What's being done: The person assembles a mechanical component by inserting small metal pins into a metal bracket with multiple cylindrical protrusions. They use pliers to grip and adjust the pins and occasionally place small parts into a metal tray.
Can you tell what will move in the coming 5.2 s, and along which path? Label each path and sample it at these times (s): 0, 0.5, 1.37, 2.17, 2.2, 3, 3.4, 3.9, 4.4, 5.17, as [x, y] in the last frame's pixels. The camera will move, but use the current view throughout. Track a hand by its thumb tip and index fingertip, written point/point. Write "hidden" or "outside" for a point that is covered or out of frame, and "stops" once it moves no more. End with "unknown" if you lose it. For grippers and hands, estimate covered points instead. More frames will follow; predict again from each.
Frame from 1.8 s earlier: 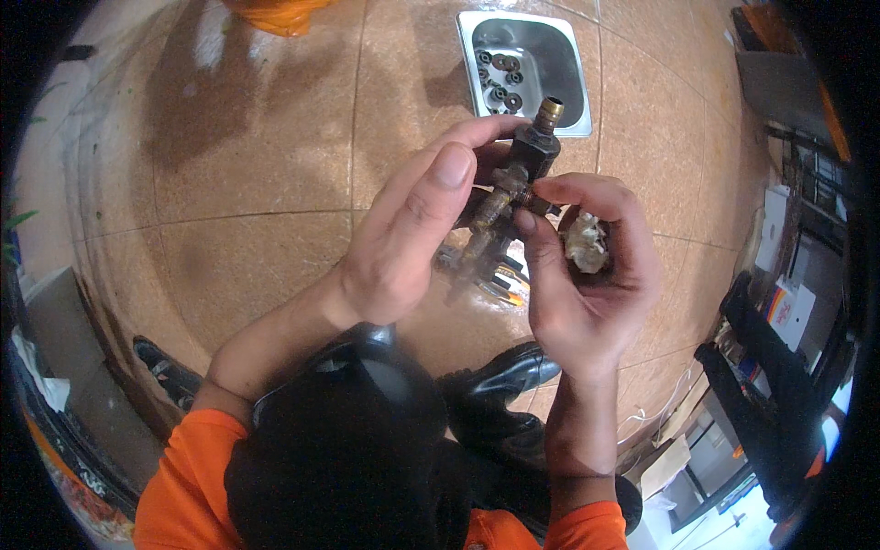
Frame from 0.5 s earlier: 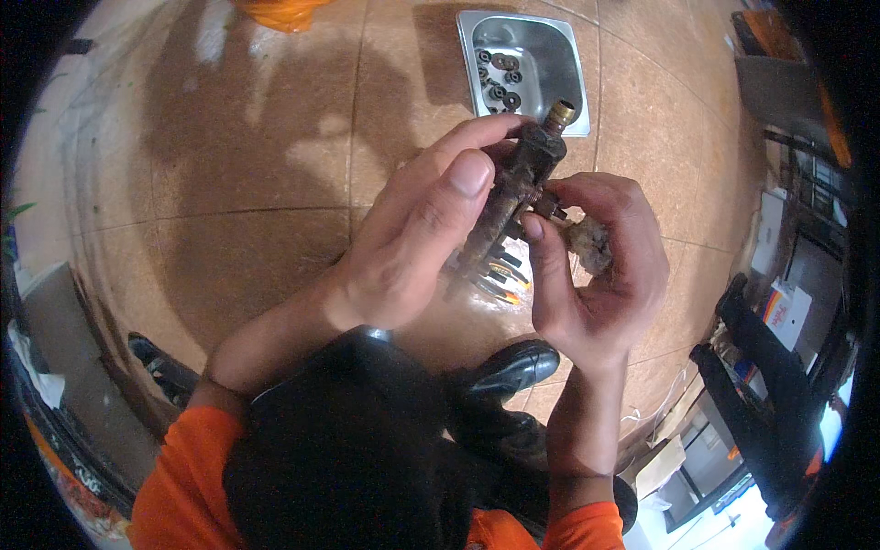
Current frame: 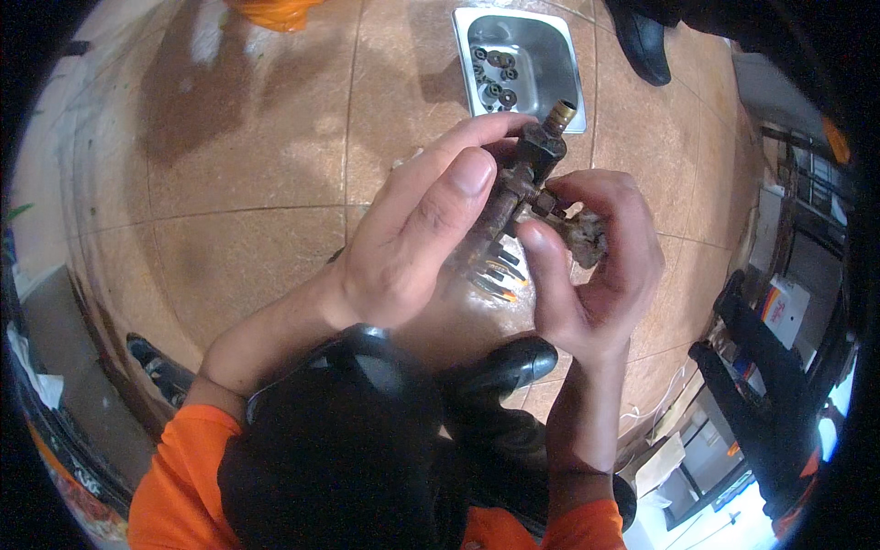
metal valve manifold with bracket: [506, 195] [510, 202] [498, 187] [501, 155] [497, 162] [394, 165] [406, 159] [423, 160] [447, 189] [463, 187]
crumpled dirty rag: [586, 239] [576, 234] [560, 227] hidden hidden hidden hidden [578, 182] [579, 231] [575, 248]
dark hex nut: [543, 203] [541, 212] [531, 198] hidden hidden hidden [418, 104] [451, 104] [481, 132] [501, 148]
dark hex nut: hidden hidden hidden hidden hidden hidden hidden [525, 156] [521, 199] [497, 205]
left hand: [472, 155]/[525, 128] [482, 174]/[526, 137] [470, 148]/[521, 131] [478, 175]/[503, 117] [455, 155]/[493, 114] [323, 102]/[423, 112] [325, 83]/[440, 106] [320, 63]/[436, 88] [330, 81]/[471, 109] [376, 93]/[483, 115]
right hand: [523, 216]/[555, 202] [530, 217]/[552, 210] [516, 202]/[537, 176] [513, 174]/[508, 195] [505, 171]/[502, 193] [510, 100]/[492, 96] [494, 105]/[490, 94] [512, 176]/[524, 141] [501, 216]/[519, 179] [492, 226]/[509, 193]

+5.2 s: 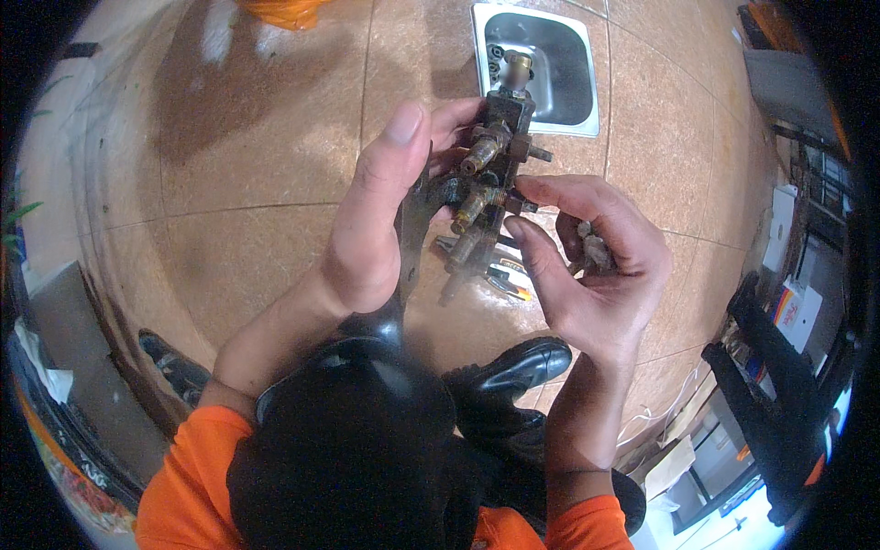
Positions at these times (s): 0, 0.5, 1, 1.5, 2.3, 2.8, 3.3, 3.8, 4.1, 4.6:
metal valve manifold with bracket: [481, 186] [484, 187] [488, 190] [494, 194] [493, 191] [501, 194] [505, 191] [505, 191] [508, 192] [500, 183]
crumpled dirty rag: [594, 249] [590, 254] [579, 250] [578, 248] hidden hidden [572, 248] hidden hidden hidden
dark hex nut: [520, 146] [526, 146] [529, 151] [538, 160] [534, 155] [541, 160] [546, 166] [543, 168] [549, 167] [535, 157]
dark hex nut: [516, 203] [519, 204] [523, 201] hidden hidden [530, 210] [530, 213] [529, 216] hidden hidden
left hand: [393, 89]/[501, 112] [392, 86]/[506, 119] [410, 98]/[503, 119] [435, 104]/[535, 138] [428, 103]/[519, 130] [432, 102]/[532, 133] [445, 113]/[538, 140] [440, 115]/[518, 128] [449, 124]/[521, 134] [447, 117]/[525, 127]
right hand: [510, 225]/[527, 192] [521, 216]/[533, 192] [516, 209]/[537, 198] [522, 214]/[539, 209] [519, 209]/[534, 205] [520, 215]/[534, 212] [531, 211]/[537, 217] [525, 214]/[537, 222] [530, 209]/[542, 220] [520, 183]/[517, 209]

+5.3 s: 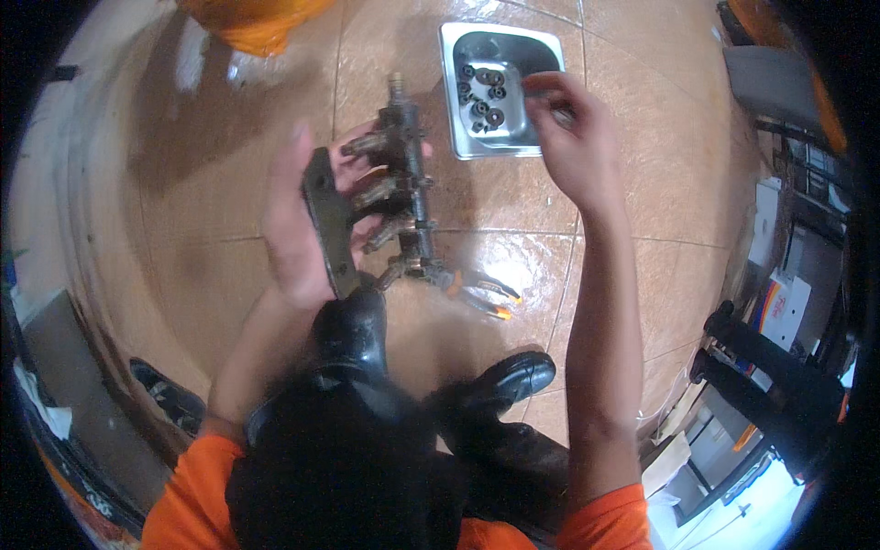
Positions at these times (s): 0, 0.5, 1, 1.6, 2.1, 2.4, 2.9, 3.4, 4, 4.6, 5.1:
metal valve manifold with bracket: [385, 195] [366, 172] [377, 169] [388, 188] [413, 222] [426, 223] [434, 224] [443, 225] [444, 231] stops
crumpled dirty rag: hidden hidden hidden [529, 245] [531, 285] [531, 284] [518, 288] [523, 291] hidden hidden hidden
dark hex nut: hidden hidden hidden [409, 118] [446, 159] [463, 167] [472, 172] [484, 172] [486, 181] [483, 178] [487, 186]
dark hex nut: hidden hidden hidden [415, 176] [441, 217] [456, 223] [464, 227] [475, 228] [476, 237] [472, 233] [478, 240]
dark hex nut: hidden hidden hidden [465, 217] [463, 253] [461, 257] [466, 260] [475, 262] [479, 270] stops
left hand: [287, 121]/[402, 131] [266, 114]/[376, 111] [271, 106]/[389, 113] [273, 106]/[403, 104] [299, 128]/[422, 124] [322, 140]/[433, 132] [334, 134]/[449, 137] [343, 131]/[461, 137] [349, 145]/[453, 146] [347, 142]/[452, 144] [358, 147]/[459, 151]
right hand: [524, 103]/[522, 95] [494, 109]/[494, 97] [473, 107]/[479, 97] [469, 243]/[478, 209] [469, 272]/[475, 245] [463, 271]/[472, 248] [456, 268]/[478, 261] [453, 280]/[487, 268] [463, 278]/[490, 271] stops

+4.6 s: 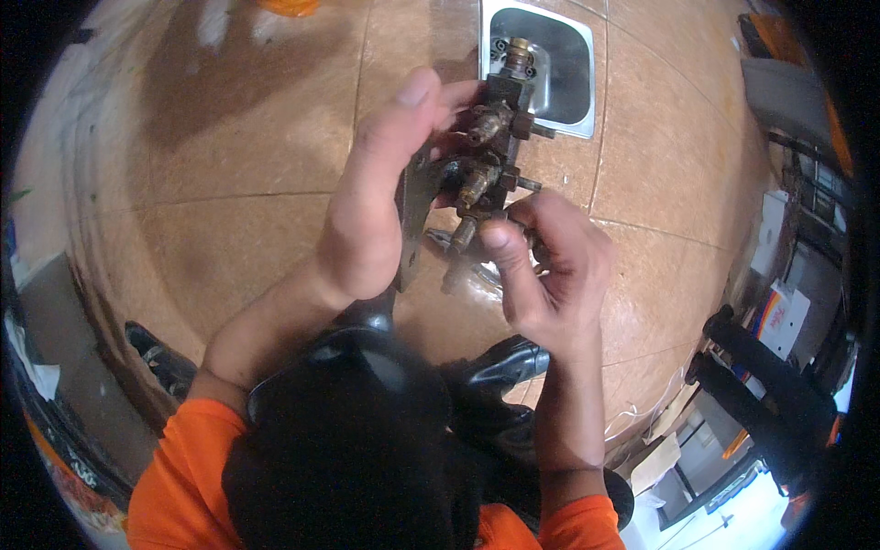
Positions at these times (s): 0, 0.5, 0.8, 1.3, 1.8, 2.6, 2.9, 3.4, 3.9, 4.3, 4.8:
metal valve manifold with bracket: [481, 168] [485, 173] [490, 171] [489, 172] [479, 166] [396, 110] [393, 103] [433, 133] [447, 145] stops
crumpled dirty rag: hidden hidden [543, 256] [542, 251] hidden hidden hidden [551, 240] [544, 255] [539, 253] hidden
dark hex nut: [523, 125] [526, 132] [532, 133] [530, 133] [519, 128] hidden hidden [456, 61] [482, 79] [484, 83] [471, 80]
dark hex nut: [509, 177] [514, 185] [518, 186] [516, 188] [505, 177] hidden hidden [459, 116] [481, 136] [482, 141] [475, 135]
dark hex nut: [504, 224] [500, 225] [504, 225] [503, 226] hidden hidden hidden [461, 162] [477, 182] stops
left hand: [403, 64]/[488, 98] [414, 69]/[495, 105] [420, 73]/[496, 107] [412, 72]/[495, 106] [415, 75]/[492, 98] [286, 40]/[414, 52] [290, 24]/[419, 46] [328, 22]/[450, 60] [354, 35]/[467, 72] [346, 39]/[470, 77] [349, 44]/[470, 72]
right hand: [485, 226]/[514, 235] [490, 229]/[513, 231] [488, 233]/[513, 231] [487, 232]/[511, 231] [491, 206]/[492, 234] [508, 93]/[518, 84] [533, 103]/[541, 87] [492, 227]/[491, 196] [480, 237]/[492, 211] [469, 243]/[502, 219] [466, 239]/[495, 229]

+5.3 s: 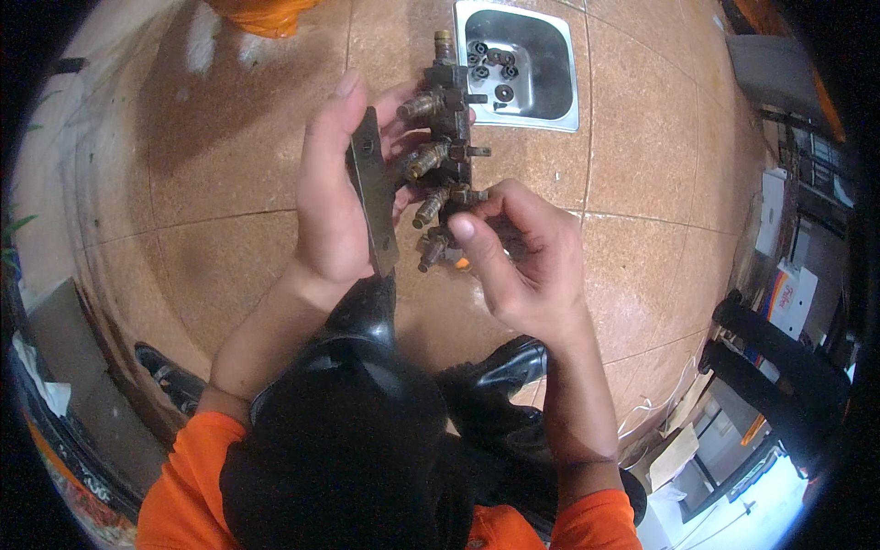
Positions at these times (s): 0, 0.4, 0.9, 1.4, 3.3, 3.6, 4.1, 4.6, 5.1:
metal valve manifold with bracket: [432, 158] [430, 152] [428, 151] [429, 155] [431, 161] [438, 168] [435, 165] [430, 161] [404, 144]
crumpled dirty rag: hidden hidden [505, 244] hidden hidden [522, 262] [515, 256] [544, 227] [565, 205]
dark hex nut: [463, 220] [463, 221] [464, 222] [463, 223] hidden [466, 247] [462, 236] hidden hidden
left hand: [333, 70]/[448, 88] [332, 66]/[447, 87] [333, 62]/[448, 91] [332, 64]/[448, 94] [340, 68]/[457, 98] [344, 72]/[461, 108] [350, 68]/[468, 109] [348, 69]/[456, 104] [306, 60]/[433, 82]
right hand: [449, 238]/[472, 225] [438, 225]/[476, 226] [456, 225]/[481, 230] [452, 231]/[481, 229] [455, 245]/[476, 234] [453, 256]/[478, 240] [451, 245]/[477, 228] [438, 225]/[464, 213] [569, 202]/[561, 172]

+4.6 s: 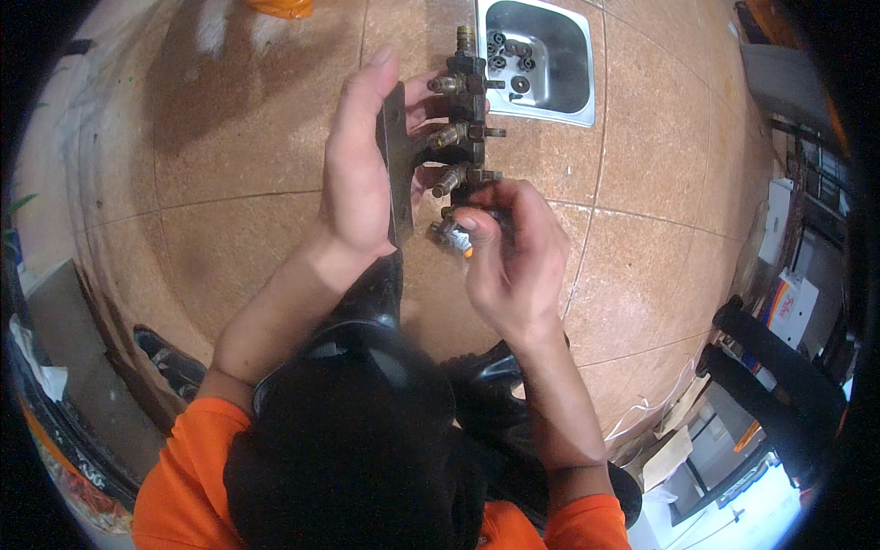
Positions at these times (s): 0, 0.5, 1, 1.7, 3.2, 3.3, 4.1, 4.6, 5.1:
metal valve manifold with bracket: [448, 146] [423, 127] [423, 130] [467, 154] [453, 118] [455, 117] [425, 103] stops
orange and black pliers: [462, 245] [462, 245] [473, 244] [539, 319] [579, 237] [581, 237] [541, 236] [533, 233] [526, 230]
crumpled dirty rag: [558, 218] [578, 198] hidden hidden hidden hidden hidden hidden hidden
dark hex nut: hidden hidden hidden [467, 216] [509, 181] [507, 188] [499, 150] [489, 141] [487, 137]
left hand: [371, 48]/[475, 91] [327, 37]/[454, 67] [344, 28]/[455, 53] [396, 53]/[518, 64] [332, 33]/[473, 34] [346, 31]/[484, 40] [249, 88]/[420, 6] [262, 100]/[422, 14] [239, 57]/outside
right hand: [453, 212]/[480, 201] [583, 195]/[576, 165] [506, 283]/[501, 249] [557, 408]/[529, 382] [608, 295]/[600, 249] [603, 287]/[599, 246] [548, 319]/[556, 250] [539, 317]/[546, 247] [534, 317]/[542, 243]

